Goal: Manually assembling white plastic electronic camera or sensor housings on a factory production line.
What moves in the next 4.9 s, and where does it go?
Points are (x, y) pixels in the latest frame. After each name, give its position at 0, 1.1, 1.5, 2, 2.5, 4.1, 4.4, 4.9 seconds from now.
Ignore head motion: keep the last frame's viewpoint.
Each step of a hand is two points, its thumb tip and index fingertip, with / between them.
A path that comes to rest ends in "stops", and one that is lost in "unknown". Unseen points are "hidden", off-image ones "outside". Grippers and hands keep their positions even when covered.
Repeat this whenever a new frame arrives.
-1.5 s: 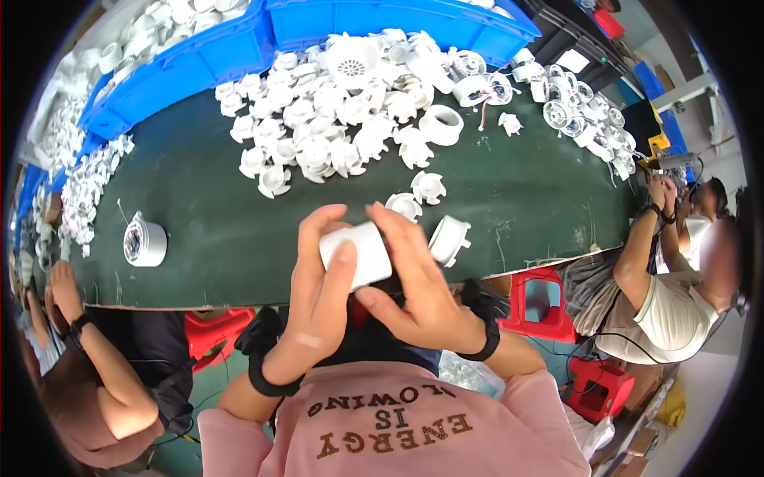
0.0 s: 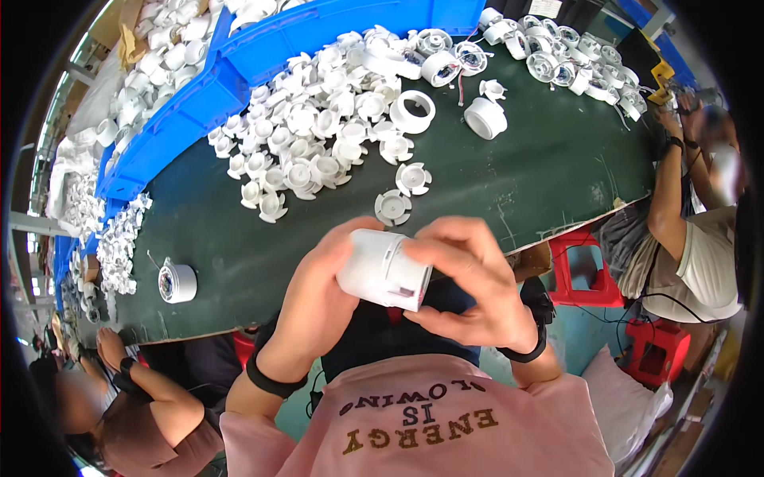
white wired motor assembly: (406, 277) (382, 304) (263, 271) (206, 255) (206, 255) (206, 255) (206, 255) hidden
white grille housing cup: (364, 264) (353, 310) (257, 266) (222, 257) (222, 257) (222, 257) (222, 257) hidden
white plastic ring sleeve: hidden hidden (537, 59) (529, 87) (534, 83) (534, 91) (528, 94) (510, 95)
left hand: (334, 236)/(365, 208) (378, 319)/(360, 256) (246, 258)/(256, 237) (192, 260)/(178, 245) (298, 269)/(285, 245) (323, 275)/(324, 263) stops
right hand: (418, 310)/(412, 249) (381, 341)/(381, 257) (486, 187)/(481, 140) (531, 100)/(533, 66) (518, 92)/(529, 70) (533, 92)/(533, 79) (528, 96)/(530, 79) (514, 101)/(513, 81)

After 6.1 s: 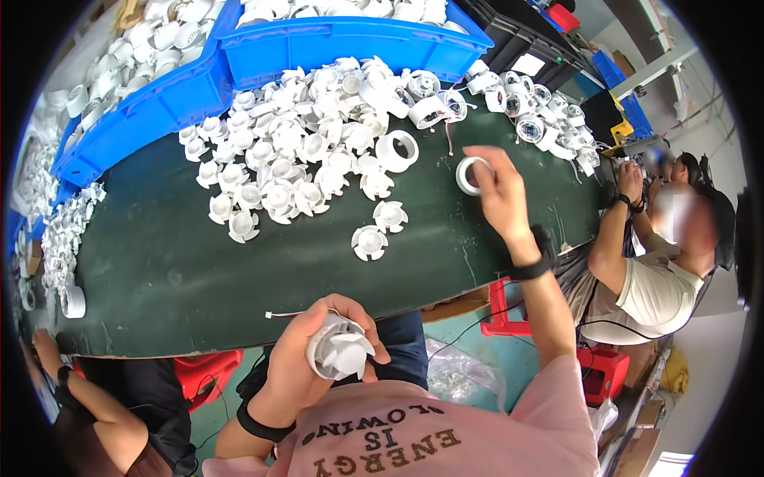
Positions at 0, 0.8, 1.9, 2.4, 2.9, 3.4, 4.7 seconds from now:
white wired motor base: (330, 343) (345, 306) (341, 329) (344, 330) (347, 342) (391, 289) (387, 289)
white plastic ring sleeve: (473, 175) (372, 305) (372, 325) (378, 326) (379, 341) (385, 264) (357, 287)
left hand: (316, 305)/(359, 326) (328, 278)/(354, 270) (330, 323)/(340, 295) (337, 325)/(345, 289) (341, 345)/(347, 298) (323, 261)/(320, 180) (304, 291)/(314, 242)
right hand: (472, 168)/(465, 151) (356, 333)/(366, 271) (370, 351)/(353, 279) (377, 347)/(357, 278) (375, 371)/(347, 289) (364, 311)/(392, 257) (392, 326)/(409, 240)

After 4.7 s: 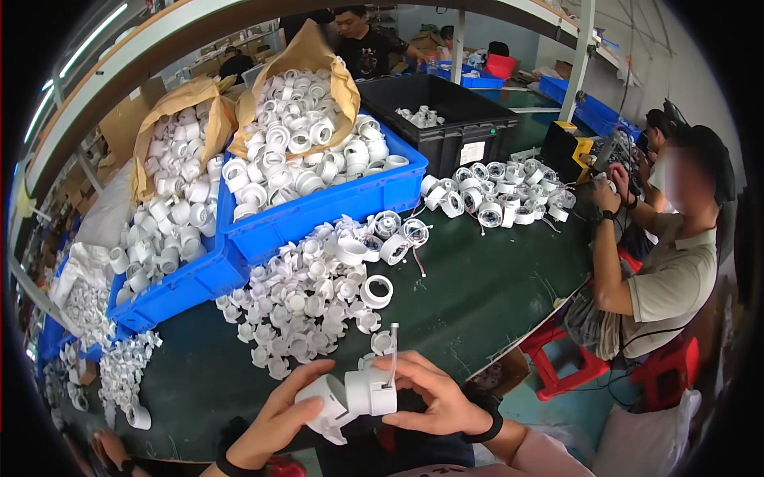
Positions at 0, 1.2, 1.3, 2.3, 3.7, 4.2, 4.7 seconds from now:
white wired motor base: (381, 391) (374, 413) (374, 414) (368, 434) (175, 423) (170, 423) (179, 419)
white grille housing cup: (322, 404) (343, 415) (343, 416) (345, 439) (185, 426) (181, 427) (191, 419)
white wired motor base: hidden hidden hidden hidden hidden (504, 247) (471, 272)
bunch of white wired motor bases: (501, 194) (501, 194) (501, 194) (501, 194) (505, 195) (460, 224) (434, 241)
left hand: (317, 398)/(327, 368) (333, 432)/(320, 383) (333, 434)/(320, 384) (341, 456)/(333, 409) (168, 421)/(168, 412) (162, 428)/(158, 418) (184, 433)/(165, 420)
right hand: (390, 416)/(387, 356) (379, 443)/(370, 385) (379, 445)/(370, 387) (378, 464)/(360, 408) (533, 186)/(543, 179) (486, 196)/(490, 195) (478, 244)/(478, 216)

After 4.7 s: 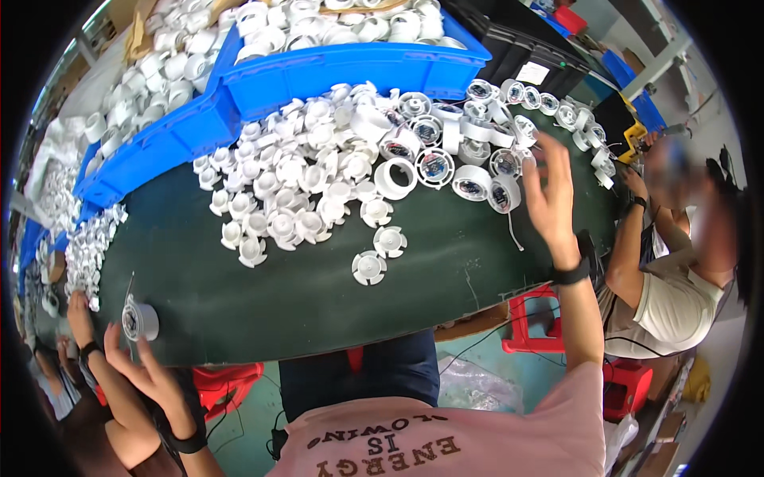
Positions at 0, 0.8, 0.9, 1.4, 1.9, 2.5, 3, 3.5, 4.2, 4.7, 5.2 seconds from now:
white wired motor base: (504, 193) (454, 229) (448, 226) (430, 225) (421, 242) (419, 244) (289, 318) (240, 316) (237, 287) (285, 309) (290, 321)
white fan impeller: (389, 241) (389, 241) (389, 241) (389, 241) (389, 241) hidden hidden (272, 311) (280, 276) hidden hidden
white plastic ring sleeve: hidden hidden hidden hidden hidden hidden hidden hidden (273, 292) (312, 313) (318, 327)
left hand: (137, 338)/(118, 324) (395, 296)/(418, 256) (381, 303)/(397, 250) (241, 279)/(174, 171) (198, 54)/(131, 0) unknown
right hand: (521, 166)/(529, 136) (474, 224)/(449, 198) (463, 221)/(442, 197) (439, 234)/(434, 197) (424, 249)/(426, 209) (418, 250)/(418, 213) (288, 343)/(256, 226) (267, 57)/(276, 47) (277, 332)/(253, 241) (308, 349)/(300, 287) (313, 356)/(308, 295)

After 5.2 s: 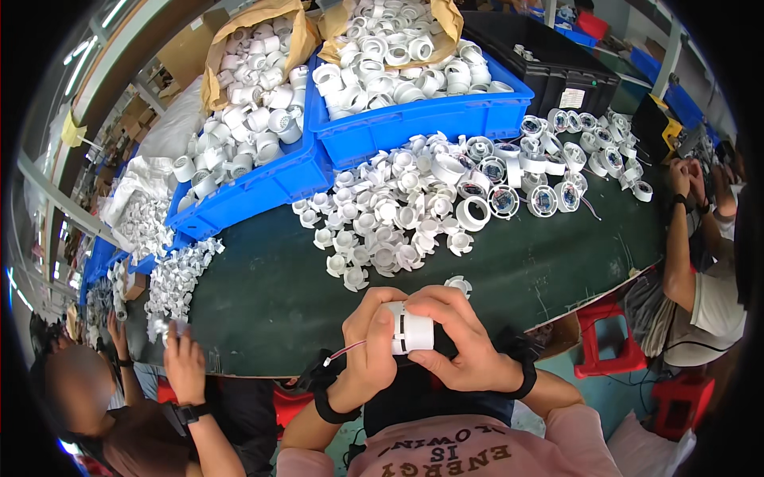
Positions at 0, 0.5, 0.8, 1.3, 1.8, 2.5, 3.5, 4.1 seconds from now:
white wired motor base: (394, 328) (397, 317) (415, 308) (505, 266) (497, 293) (429, 288) (428, 383) (233, 318)
white plastic ring sleeve: (418, 330) (414, 315) (404, 301) (483, 253) (489, 281) (393, 283) hidden hidden
white grille housing cup: hidden hidden hidden hidden hidden (288, 226) (407, 380) (232, 318)
left hand: (384, 309)/(403, 302) (385, 298)/(400, 286) (407, 306)/(403, 277) (172, 188)/(154, 181) (150, 173)/(139, 162) (247, 213)/(280, 201) (399, 372)/(404, 345) (224, 312)/(233, 313)
right hand: (411, 356)/(412, 304) (409, 363)/(408, 274) (406, 345)/(422, 281) (526, 237)/(470, 242) (499, 293)/(521, 278) (422, 315)/(433, 249) (415, 417)/(423, 362) (400, 367)/(359, 316)

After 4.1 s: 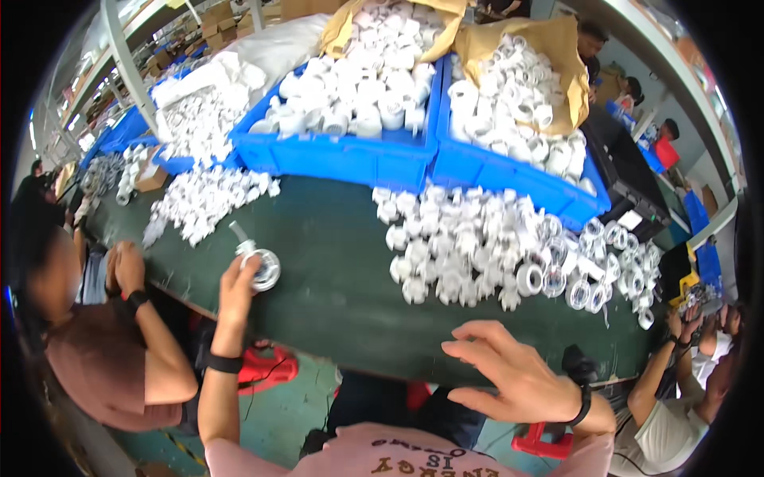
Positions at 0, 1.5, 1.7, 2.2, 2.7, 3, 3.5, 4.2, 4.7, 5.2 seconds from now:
white wired motor base: (261, 270) (227, 235) (227, 235) (227, 235) (227, 235) (227, 235) (227, 235) (227, 235) hidden hidden
white grille housing cup: (259, 268) (233, 239) (233, 239) (233, 239) (233, 239) (233, 239) (233, 239) (233, 239) (233, 239) hidden
heap of white grille housing cups: (392, 33) (428, 67) (427, 78) (379, 91) (367, 105) (367, 105) (371, 86) (331, 94) (331, 94) (343, 79)
left hand: (258, 260)/(263, 264) (369, 153)/(359, 148) (368, 151)/(352, 155) (366, 149)/(353, 153) (360, 142)/(351, 140) (361, 122)/(348, 115) (365, 123)/(330, 107) (368, 129)/(335, 120) (364, 126)/(329, 116) (363, 129)/(325, 108)
right hand: (456, 393)/(450, 340) (384, 51)/(388, 47) (398, 53)/(401, 50) (374, 85)/(377, 90) (429, 35)/(429, 39) (424, 53)/(424, 54) (389, 68)/(388, 60) (450, 49)/(446, 50) (416, 73)/(413, 72) (396, 86)/(390, 82)

